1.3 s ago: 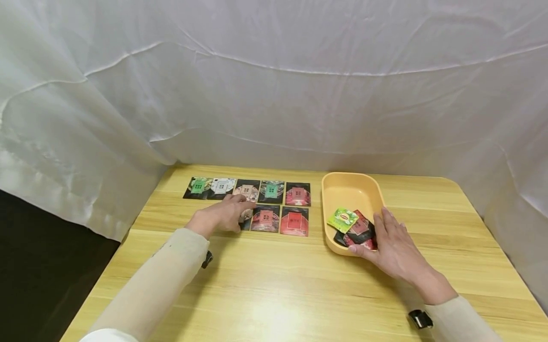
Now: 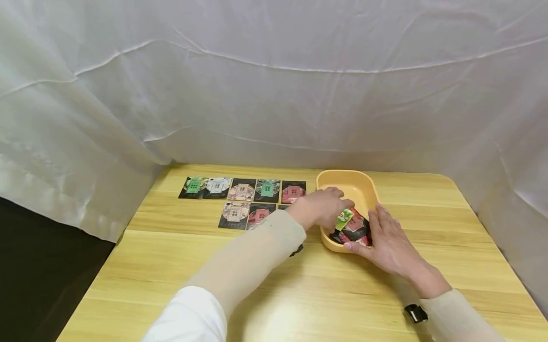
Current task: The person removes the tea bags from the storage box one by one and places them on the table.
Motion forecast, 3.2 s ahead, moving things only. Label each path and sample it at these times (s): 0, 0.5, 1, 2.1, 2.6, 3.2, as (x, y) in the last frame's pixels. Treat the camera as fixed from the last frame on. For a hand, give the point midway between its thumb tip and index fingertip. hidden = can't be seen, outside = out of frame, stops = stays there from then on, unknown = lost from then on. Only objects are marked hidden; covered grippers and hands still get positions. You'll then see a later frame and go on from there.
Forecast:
lime green tea bag: (343, 219) (346, 221) (346, 222) (351, 218) (347, 195) (324, 193)
left hand: (345, 217) (353, 218) (353, 219) (356, 214) (353, 209) (330, 198)

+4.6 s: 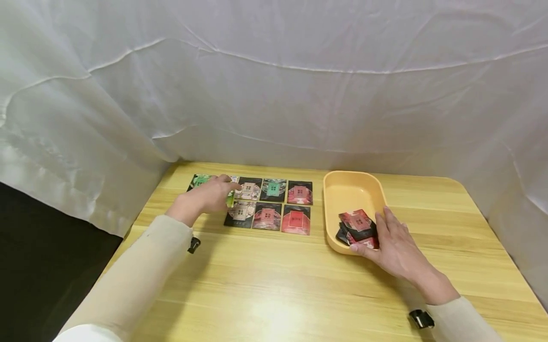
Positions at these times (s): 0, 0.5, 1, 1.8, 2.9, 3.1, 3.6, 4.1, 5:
lime green tea bag: (230, 199) (218, 211) (220, 213) hidden (216, 211) stops
black and red tea bag: (358, 224) (358, 224) (358, 224) (358, 224) (366, 229) (369, 229) (361, 230) (360, 227) (361, 208)
left hand: (235, 198) (222, 208) (223, 208) (254, 202) (363, 231) (369, 235) (358, 232) (365, 230) (364, 217)

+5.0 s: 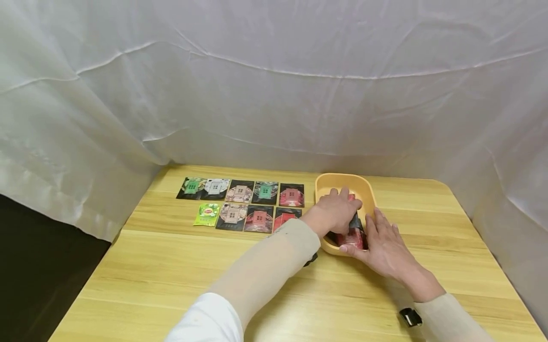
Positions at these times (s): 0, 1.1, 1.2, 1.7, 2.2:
black and red tea bag: (352, 210) (325, 196) (323, 195) (308, 192) (293, 197)
left hand: (354, 219) (330, 201) (326, 200) (311, 200) (296, 202)

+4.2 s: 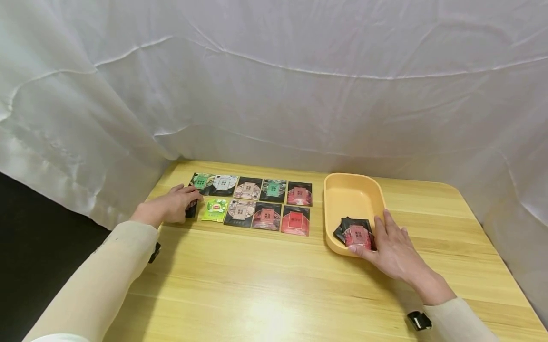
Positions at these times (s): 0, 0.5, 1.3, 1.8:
left hand: (193, 207) (195, 211) (196, 211) (236, 196)

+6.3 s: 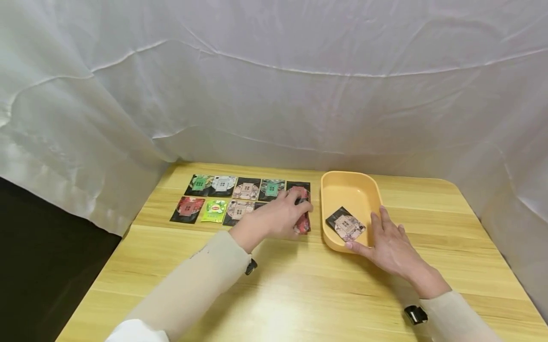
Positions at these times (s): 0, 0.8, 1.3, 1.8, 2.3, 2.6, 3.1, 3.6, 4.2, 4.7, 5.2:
black and pink-red tea bag: (300, 218) (299, 259) stops
left hand: (308, 222) (304, 263) (303, 262) (303, 258) (305, 251) (319, 226) (351, 217) (357, 226) (360, 233) (359, 230) (360, 220)

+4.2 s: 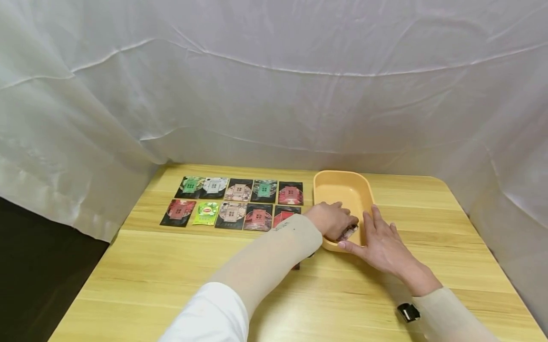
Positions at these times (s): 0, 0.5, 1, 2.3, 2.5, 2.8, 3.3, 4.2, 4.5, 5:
black and beige tea bag: (347, 230) (346, 229) (346, 224) (345, 222) (347, 219) (348, 206) (335, 199) (273, 214) (261, 232) (256, 247)
left hand: (353, 232) (352, 229) (353, 219) (354, 220) (359, 216) (356, 207) (339, 203) (280, 210) (266, 232) (262, 246)

